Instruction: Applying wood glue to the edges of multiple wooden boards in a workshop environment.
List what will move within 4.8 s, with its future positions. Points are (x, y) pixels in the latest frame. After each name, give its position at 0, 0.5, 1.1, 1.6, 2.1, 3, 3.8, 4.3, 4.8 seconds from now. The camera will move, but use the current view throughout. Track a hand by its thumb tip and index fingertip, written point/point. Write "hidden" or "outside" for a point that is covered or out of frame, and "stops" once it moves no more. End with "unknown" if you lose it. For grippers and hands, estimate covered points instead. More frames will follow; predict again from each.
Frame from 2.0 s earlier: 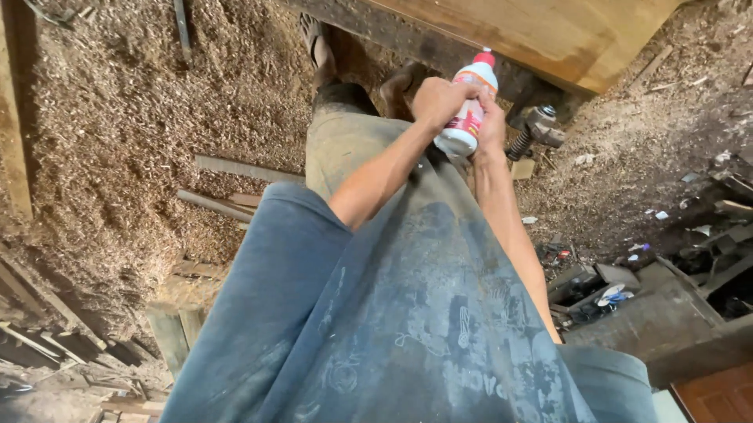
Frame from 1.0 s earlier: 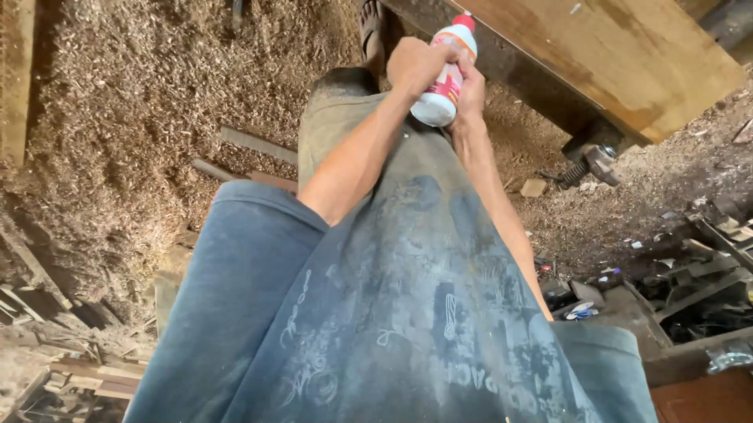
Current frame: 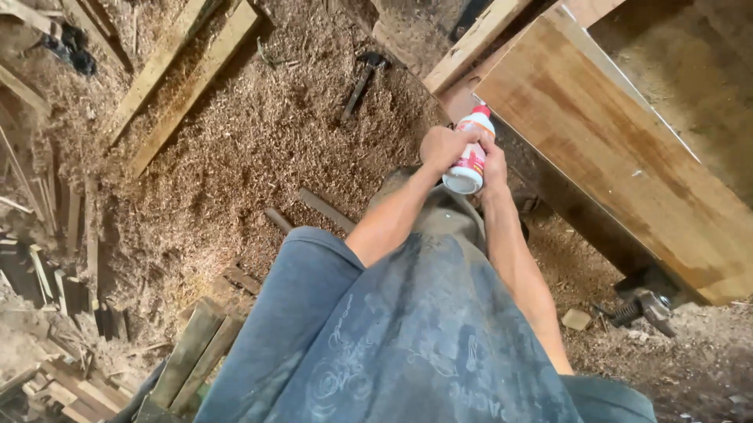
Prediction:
white glue bottle with red cap: (471, 150) (573, 235) (657, 296) (690, 323) (712, 346) (661, 292) (632, 274) (720, 308) (743, 288)
left hand: (487, 138)/(458, 144) (610, 240)/(569, 231) (702, 309)/(651, 290) (726, 329)/(681, 308) (743, 352)/(705, 327) (694, 311)/(657, 284) (662, 291)/(626, 272) (709, 324)/(720, 294) (552, 82)/(539, 56)
right hand: (475, 127)/(468, 136) (579, 218)/(567, 221) (649, 273)/(633, 275) (688, 302)/(667, 304) (722, 337)/(695, 334) (673, 300)/(661, 281) (640, 273)/(613, 265) (733, 324)/(716, 295) outside/(750, 271)

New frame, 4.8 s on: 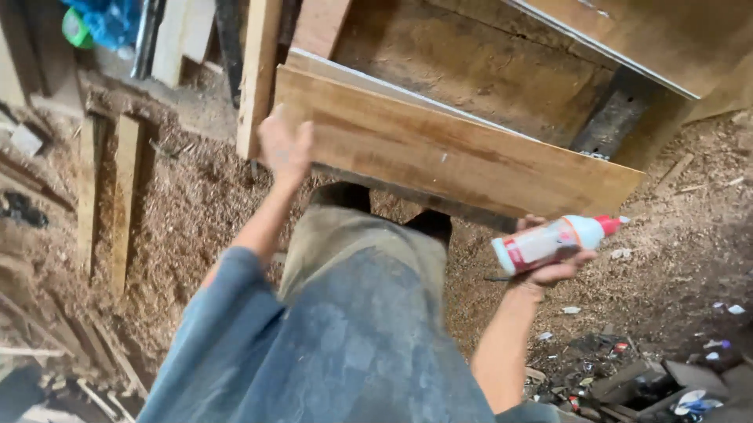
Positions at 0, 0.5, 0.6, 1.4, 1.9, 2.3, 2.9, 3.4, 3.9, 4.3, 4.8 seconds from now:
white glue bottle with red cap: (551, 243) (612, 230) (602, 230) (665, 217) (694, 341) (541, 267) (378, 229) (309, 209) (301, 205) (308, 208) (390, 217)
long wooden board: (447, 155) (443, 155) (444, 157) (425, 166) (453, 158) (471, 121) stops
left hand: (315, 124)/(292, 109) (285, 112)/(271, 108) (287, 115)/(272, 112) (257, 110)/(260, 85) (248, 87)/(255, 91) (298, 131)/(284, 108) (381, 228)/(379, 226) (315, 203)/(318, 212) (305, 200)/(308, 208) (314, 202)/(314, 212) (387, 212)/(388, 222)
right hand: (602, 255)/(556, 221) (655, 235)/(638, 211) (642, 230)/(618, 212) (680, 197)/(626, 182) (736, 303)/(729, 270) (566, 264)/(548, 246) (370, 213)/(372, 217) (293, 191)/(302, 203) (277, 187)/(298, 197) (278, 189)/(307, 197) (393, 186)/(385, 197)

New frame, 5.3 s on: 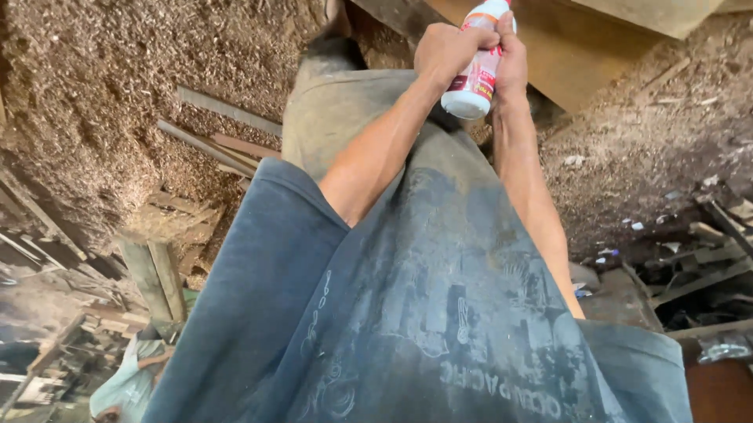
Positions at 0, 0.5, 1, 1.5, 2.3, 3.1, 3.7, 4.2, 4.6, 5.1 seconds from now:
white glue bottle with red cap: (480, 59) (563, 87) (625, 97) (628, 106) (407, 42) outside outside (327, 16) (444, 53) (533, 87)
left hand: (493, 42)/(477, 61) (587, 67)/(564, 85) (650, 82)/(623, 98) (658, 85)/(630, 102) (407, 7)/(408, 25) outside outside outside/(318, 5) (454, 25)/(445, 45) (558, 60)/(541, 79)
right hand: (506, 10)/(475, 30) (598, 43)/(563, 61) (672, 61)/(627, 70) (676, 67)/(635, 78) outside/(427, 13) outside outside outside (458, 3)/(446, 23) (555, 44)/(535, 59)

